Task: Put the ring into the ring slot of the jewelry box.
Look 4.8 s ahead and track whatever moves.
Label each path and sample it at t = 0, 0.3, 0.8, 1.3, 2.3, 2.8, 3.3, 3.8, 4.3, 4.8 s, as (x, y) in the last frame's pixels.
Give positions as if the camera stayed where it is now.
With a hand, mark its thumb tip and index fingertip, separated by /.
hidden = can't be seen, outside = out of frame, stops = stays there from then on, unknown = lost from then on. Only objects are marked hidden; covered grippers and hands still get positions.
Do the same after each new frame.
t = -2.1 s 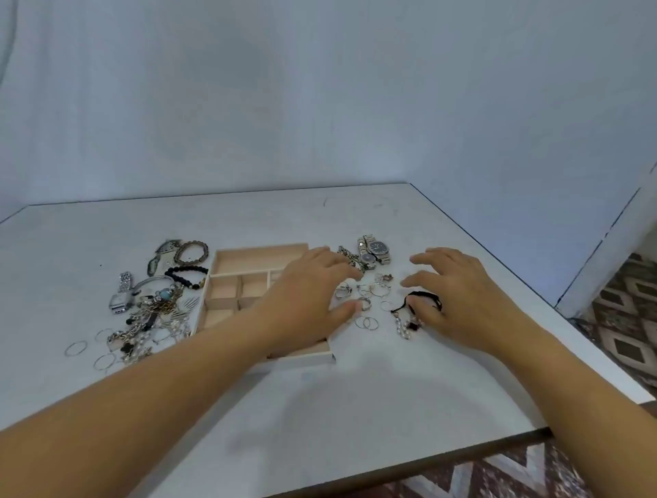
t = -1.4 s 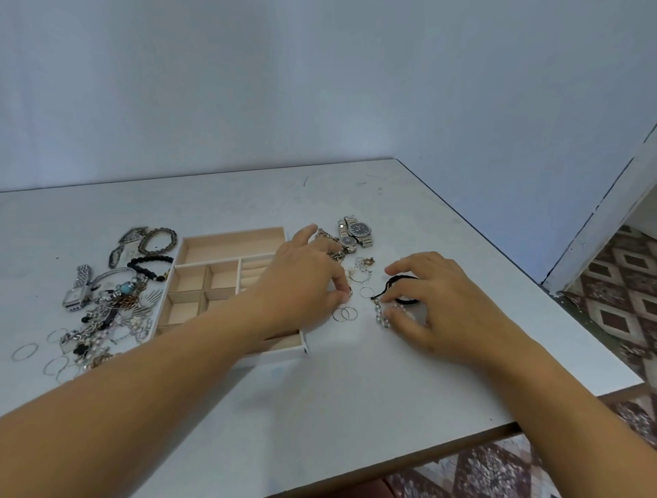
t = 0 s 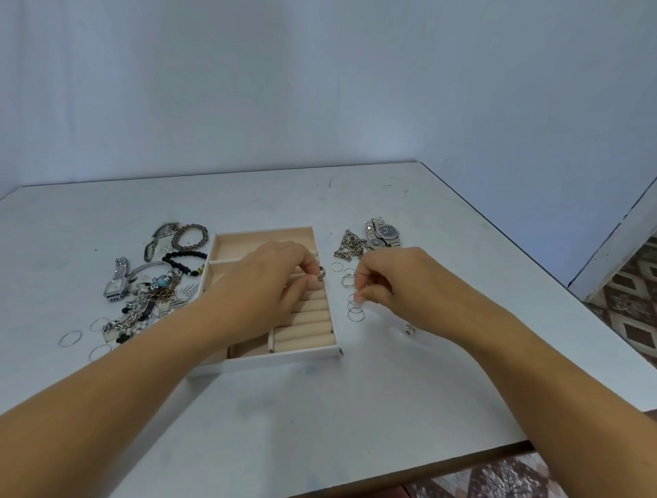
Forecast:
chunky ornate ring: (320, 273) (280, 258) (275, 250) (287, 260) stops
slim metal ring: (354, 299) (324, 258) (312, 251) (312, 257) (306, 260) stops
left hand: (312, 273)/(316, 270) (279, 265)/(279, 259) (276, 255)/(283, 243) (282, 256)/(292, 247) (223, 275)/(221, 243) (215, 300)/(226, 258) (215, 301)/(225, 256) (223, 295)/(232, 250) (348, 265)/(355, 255) (361, 280)/(365, 274)
right hand: (355, 291)/(358, 288) (327, 248)/(318, 253) (312, 246)/(308, 246) (312, 249)/(307, 248) (307, 254)/(303, 252) (307, 252)/(304, 251) (301, 255)/(298, 253) (334, 247)/(318, 237) (377, 276)/(369, 266) (365, 283)/(362, 274)

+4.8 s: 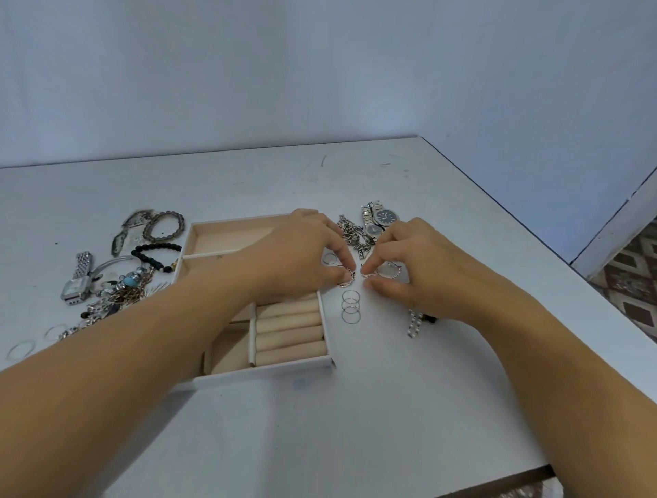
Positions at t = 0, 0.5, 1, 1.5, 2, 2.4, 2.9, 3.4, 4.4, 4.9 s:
ridged silver ring: (346, 276) (340, 272) (336, 245) (298, 240) (277, 248) (257, 254) (266, 262) (271, 267) stops
small thin wire ring: (331, 260) (331, 260) (331, 260) (331, 260) (328, 258) (302, 238) (293, 252) (293, 260) (291, 267) (293, 266)
left hand: (356, 274)/(360, 267) (353, 275)/(357, 261) (346, 254)/(341, 239) (305, 250)/(297, 234) (281, 255)/(279, 238) (259, 262)/(259, 246) (258, 261)/(268, 252) (263, 264)/(271, 262) (191, 288)/(208, 256) (193, 287)/(202, 245)
right hand: (361, 279)/(357, 268) (360, 282)/(355, 272) (363, 279)/(359, 270) (325, 253)/(323, 242) (317, 257)/(334, 254) (299, 234)/(301, 232) (292, 250)/(293, 246) (291, 252)/(292, 250) (291, 261)/(284, 257) (294, 257)/(288, 261)

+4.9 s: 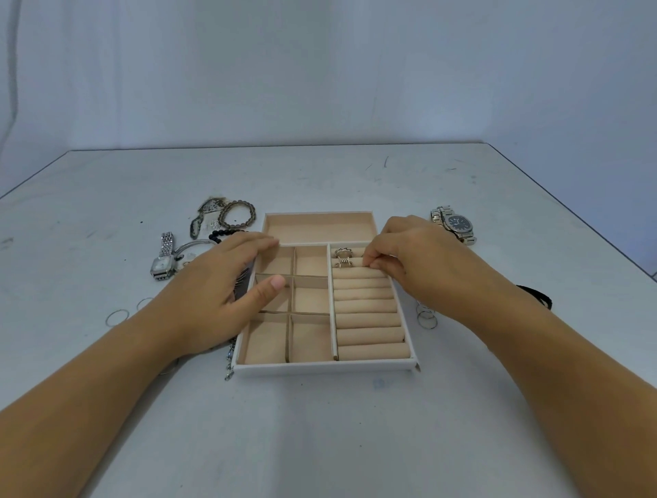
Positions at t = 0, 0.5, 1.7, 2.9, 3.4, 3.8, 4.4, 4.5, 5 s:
thin wire ring: (424, 303) (424, 303) (424, 303) (371, 276) (355, 282) (365, 280) (344, 271) (343, 271) (350, 278)
small thin wire ring: (414, 280) (414, 280) (414, 280) (414, 280) (414, 280) (418, 284) (400, 253) (391, 254) (378, 262)
left hand: (281, 275)/(281, 235) (354, 286)/(352, 242) (451, 318)/(439, 292) (377, 276)/(377, 269) (354, 277)/(357, 272) (363, 275)/(367, 270) (343, 266)/(346, 256) (340, 269)/(347, 256) (349, 279)/(349, 278)
right hand: (370, 255)/(362, 259) (433, 256)/(427, 252) (439, 269)/(436, 262) (427, 291)/(425, 282) (412, 288)/(414, 269) (407, 287)/(418, 284) (404, 252)/(398, 249) (398, 253)/(389, 249) (384, 259)/(375, 254)

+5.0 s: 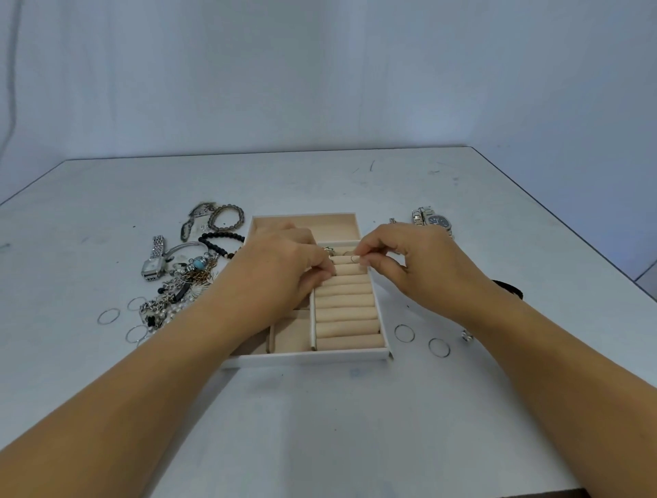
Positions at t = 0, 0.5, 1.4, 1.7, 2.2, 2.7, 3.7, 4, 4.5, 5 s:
small thin wire ring: (356, 259) (351, 266) (349, 275) (352, 272) hidden hidden hidden hidden hidden hidden
thin wire ring: (404, 334) (404, 334) (404, 334) (404, 334) (404, 334) (411, 330) (323, 279) stops
thin wire ring: (439, 348) (439, 348) (439, 348) (439, 348) (439, 348) (440, 347) (357, 273) (356, 277) (349, 280) (343, 281)
left hand: (330, 275)/(330, 275) (287, 285)/(289, 249) (289, 287)/(289, 250) (297, 281)/(298, 247) (426, 330)/(420, 306) (427, 334)/(410, 317) (321, 278)/(326, 274) (316, 277)/(326, 271) (262, 304)/(269, 250) (262, 312)/(262, 247)
right hand: (362, 256)/(354, 252) (357, 260)/(348, 256) (345, 267)/(340, 267) (384, 261)/(375, 256) (427, 359)/(429, 335) (424, 347)/(437, 335) (359, 266)/(358, 263) (354, 269)/(353, 266) (351, 273)/(350, 270) (346, 273)/(344, 272)

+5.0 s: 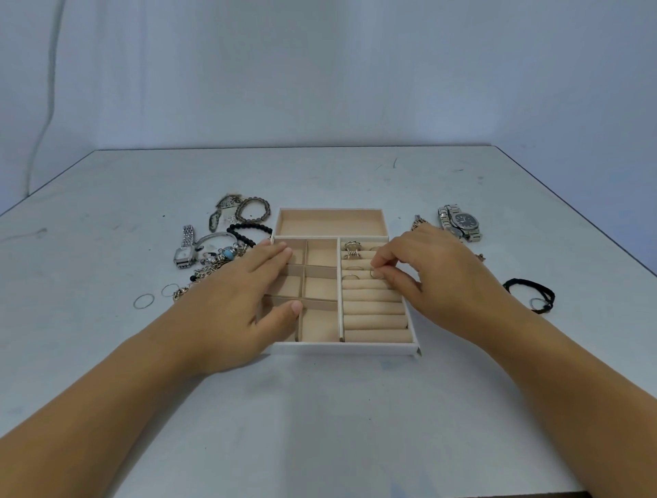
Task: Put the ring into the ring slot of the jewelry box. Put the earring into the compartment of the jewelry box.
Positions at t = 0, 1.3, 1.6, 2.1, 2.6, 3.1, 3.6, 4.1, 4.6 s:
pearl hoop earring: hidden (471, 269) (471, 269) (471, 269) (470, 267) (517, 236) (514, 257) (498, 248) (390, 231)
small gold earring: (474, 259) (474, 259) (474, 259) (474, 259) (474, 259) (474, 259) (479, 260) (458, 236) (341, 218)
left hand: (298, 301)/(293, 238) (365, 280)/(363, 238) (447, 271)/(452, 246) (474, 273)/(463, 258) (457, 272)/(451, 253) (467, 267)/(465, 249) (478, 259)/(477, 260) (458, 220)/(463, 224) (341, 205)/(346, 205)
right hand: (378, 267)/(375, 266) (469, 241)/(452, 232) (489, 261)/(477, 253) (462, 270)/(458, 255) (467, 269)/(462, 251) (509, 231)/(511, 230) (511, 250)/(513, 246) (493, 237)/(493, 235) (384, 219)/(385, 218)

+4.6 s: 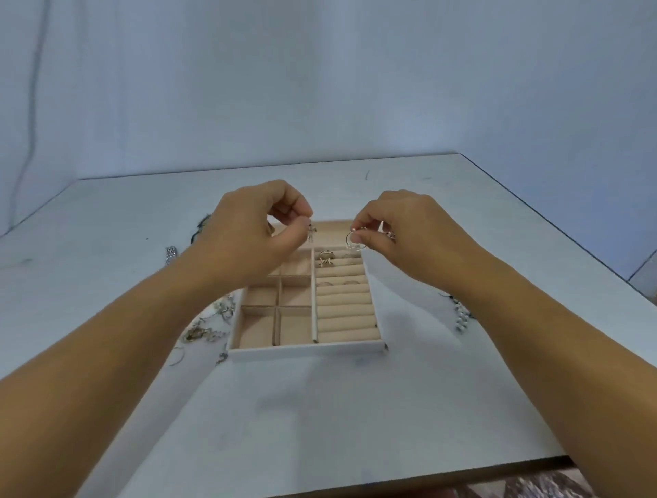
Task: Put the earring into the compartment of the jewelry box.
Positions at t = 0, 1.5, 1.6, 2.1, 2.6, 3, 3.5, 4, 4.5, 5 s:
pearl hoop earring: (355, 239) (260, 258) (258, 261) (265, 269) stops
small gold earring: (310, 230) (269, 270) stops
small silver wire earring: (421, 273) (421, 273) (421, 273) (421, 273) (421, 273) (422, 273) (423, 274) (416, 263) (405, 265) (425, 280)
thin silver hoop: (445, 290) (445, 290) (445, 290) (445, 290) (445, 290) (445, 290) (445, 287) (444, 272) (448, 273) (451, 275)
left hand: (308, 219)/(311, 219) (217, 243)/(227, 235) (217, 243)/(225, 235) (234, 248)/(244, 237) (369, 249)/(376, 236) (432, 271)/(431, 258) (429, 272)/(421, 269) (419, 252)/(416, 260) (406, 253)/(402, 260) (426, 267)/(421, 273)
right hand: (349, 229)/(351, 228) (255, 246)/(259, 243) (253, 249)/(259, 243) (282, 231)/(281, 224) (431, 248)/(429, 240) (456, 275)/(453, 271) (439, 288)/(446, 282) (445, 268)/(450, 270) (437, 273)/(442, 277) (468, 316)/(466, 299)

